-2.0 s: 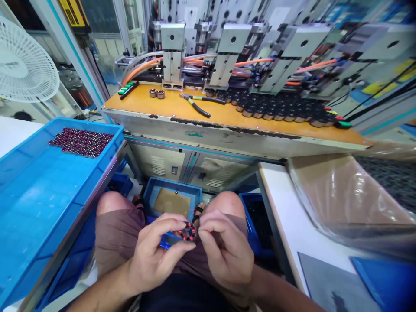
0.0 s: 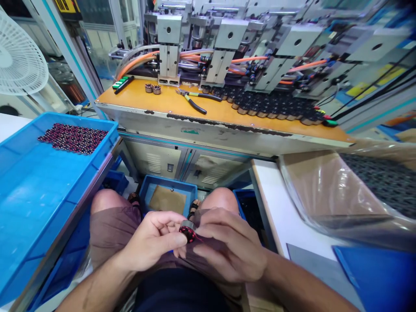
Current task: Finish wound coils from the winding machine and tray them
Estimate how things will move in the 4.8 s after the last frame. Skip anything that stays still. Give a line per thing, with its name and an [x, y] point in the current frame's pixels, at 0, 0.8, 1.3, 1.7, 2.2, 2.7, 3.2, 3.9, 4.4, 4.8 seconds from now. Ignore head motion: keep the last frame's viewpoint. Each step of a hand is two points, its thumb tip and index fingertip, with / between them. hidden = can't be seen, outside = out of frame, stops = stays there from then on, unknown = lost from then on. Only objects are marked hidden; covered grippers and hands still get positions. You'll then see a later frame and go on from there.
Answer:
red-wire wound coil: [188, 231] [185, 251] [183, 241] [181, 233] [179, 223] [179, 217] [189, 217] [181, 214] [173, 212] [175, 220]
left hand: [190, 237]/[192, 233] [173, 244]/[188, 228] unknown

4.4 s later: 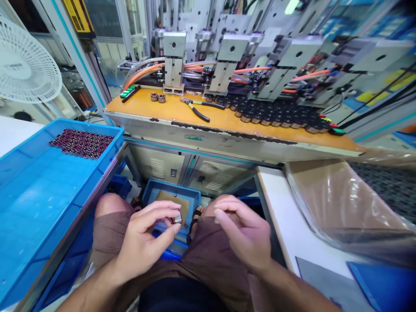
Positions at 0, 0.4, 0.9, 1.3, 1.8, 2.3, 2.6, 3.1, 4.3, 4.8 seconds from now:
red-wire wound coil: [176, 218] [178, 226] [159, 215] [138, 215] [152, 209] [160, 211] [161, 213] [162, 212] [163, 222] [162, 222]
green-and-black cutting pliers: [196, 107] [196, 107] [196, 107] [195, 113] [200, 221] [190, 247] [190, 244] [191, 239] [191, 250] [190, 249]
left hand: [178, 226]/[183, 216] [177, 235]/[186, 225] [158, 224]/[164, 220] [138, 224]/[140, 219] [152, 219]/[155, 213] [159, 223]/[164, 218] [159, 225]/[165, 218] [160, 224]/[166, 217] [158, 235]/[152, 223] [158, 237]/[150, 222]
right hand: [216, 211]/[215, 216] [196, 224]/[190, 226] [184, 118]/[192, 110] [184, 123]/[196, 119] [191, 238]/[186, 216] [202, 279]/[182, 231] [197, 275]/[182, 230] [189, 268]/[180, 253] [199, 289]/[177, 243] [197, 283]/[177, 236]

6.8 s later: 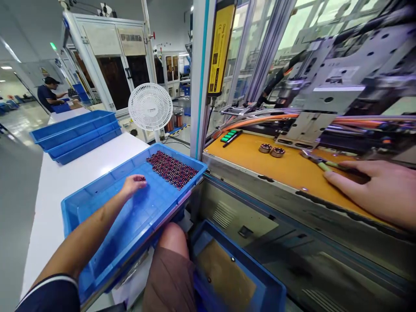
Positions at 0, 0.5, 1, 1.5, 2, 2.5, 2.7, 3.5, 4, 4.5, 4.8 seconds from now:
red-wire wound coil: [141, 179] [148, 164] hidden hidden hidden hidden hidden hidden hidden hidden hidden
green-and-black cutting pliers: [328, 166] [328, 165] [332, 155] [339, 155] [360, 162] [374, 171] stops
copper-wire wound coil: [265, 148] [265, 148] [265, 148] [255, 135] [266, 238] outside outside outside outside outside outside
left hand: [146, 174]/[146, 174] [154, 163]/[152, 161] [198, 149]/[193, 134] [265, 125]/[256, 122] [284, 258]/[261, 208] outside outside outside outside outside unknown
right hand: [321, 175]/[331, 168] [326, 173]/[335, 165] [344, 153]/[349, 151] [380, 140]/[371, 147] outside/[386, 167] outside unknown

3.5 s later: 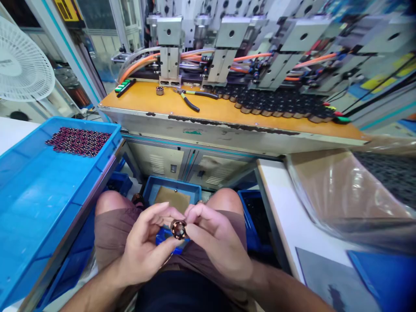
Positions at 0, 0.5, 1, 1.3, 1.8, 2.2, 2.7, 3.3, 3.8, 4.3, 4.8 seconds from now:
copper-wire wound coil: [179, 229] [182, 230] [186, 237] [189, 246] [190, 248] [187, 240] [185, 246] [182, 249] [185, 253] [186, 246] [187, 234]
left hand: [179, 241]/[168, 204] [184, 245]/[185, 222] [186, 248]/[188, 227] [189, 261]/[195, 238] [191, 264]/[197, 238] [186, 256]/[189, 234] [184, 260]/[186, 238] [187, 273]/[189, 241] [184, 278]/[191, 244] [190, 270]/[193, 240] [186, 245]/[189, 230]
right hand: [186, 227]/[189, 230] [188, 223]/[195, 234] [193, 225]/[200, 237] [195, 237]/[193, 230] [180, 225]/[189, 233] [194, 233]/[197, 239] [195, 239]/[200, 255] [202, 254]/[208, 268] [200, 259]/[193, 251] [201, 245]/[197, 249] [203, 237]/[200, 243]

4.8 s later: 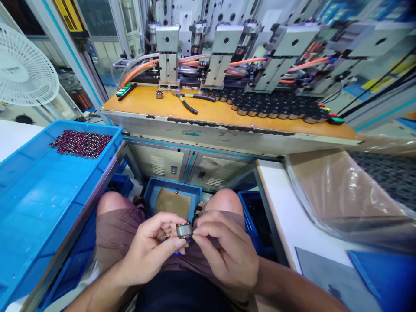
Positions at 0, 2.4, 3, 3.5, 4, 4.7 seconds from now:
copper-wire wound coil: [185, 231] hidden hidden [179, 235] [176, 224] [180, 221]

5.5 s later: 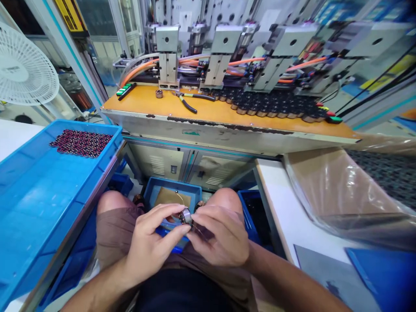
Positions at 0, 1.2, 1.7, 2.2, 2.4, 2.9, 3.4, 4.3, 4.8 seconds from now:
green-and-black cutting pliers: [185, 99] [185, 99] [185, 99] [185, 108] [199, 124] [190, 237] [187, 234] [191, 230] [190, 239]
copper-wire wound coil: [186, 218] [175, 220] [155, 208] [134, 205] [142, 203] [159, 202] [159, 205] [159, 207] [162, 211]
left hand: [185, 226]/[186, 210] [174, 228]/[181, 218] [153, 217]/[159, 214] [134, 212]/[137, 207] [142, 212]/[145, 207] [157, 212]/[162, 206] [159, 214]/[165, 207] [158, 218]/[155, 212] [159, 222]/[147, 211]
right hand: [190, 230]/[190, 221] [194, 224]/[186, 218] [183, 126]/[185, 118] [178, 118]/[188, 115] [202, 139]/[194, 126] [195, 271]/[183, 226] [194, 265]/[181, 221] [193, 262]/[183, 219] [200, 275]/[189, 226]

